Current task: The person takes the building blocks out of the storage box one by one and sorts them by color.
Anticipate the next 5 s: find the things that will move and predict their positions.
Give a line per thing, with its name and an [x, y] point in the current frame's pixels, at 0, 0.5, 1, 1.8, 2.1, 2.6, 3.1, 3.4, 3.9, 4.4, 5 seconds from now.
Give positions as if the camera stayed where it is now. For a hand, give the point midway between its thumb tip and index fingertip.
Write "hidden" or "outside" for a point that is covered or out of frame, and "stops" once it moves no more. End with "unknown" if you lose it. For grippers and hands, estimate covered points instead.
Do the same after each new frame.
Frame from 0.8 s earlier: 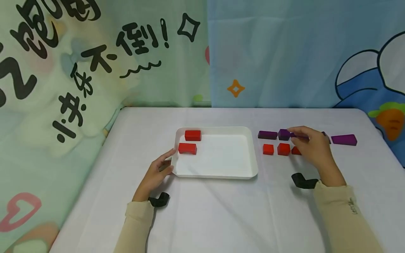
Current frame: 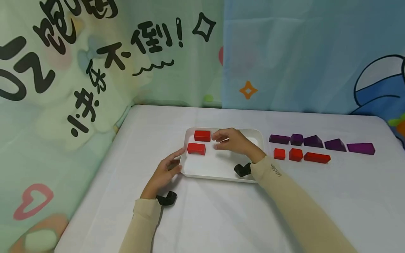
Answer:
red arch block: [196, 148] [197, 148] [221, 138] [327, 150] [351, 156] [347, 162] stops
right hand: [226, 142] [215, 146] [239, 138] [341, 147] [364, 154] [364, 159] [322, 134] [280, 127] [237, 131] [222, 136] [224, 135]

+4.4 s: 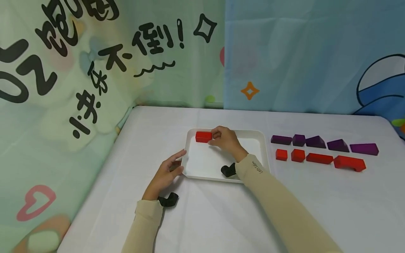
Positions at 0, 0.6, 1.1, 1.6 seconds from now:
thick red rectangular block: [204, 137] [208, 139] [252, 136] [325, 144]
right hand: [223, 137] [225, 136] [267, 132] [335, 139]

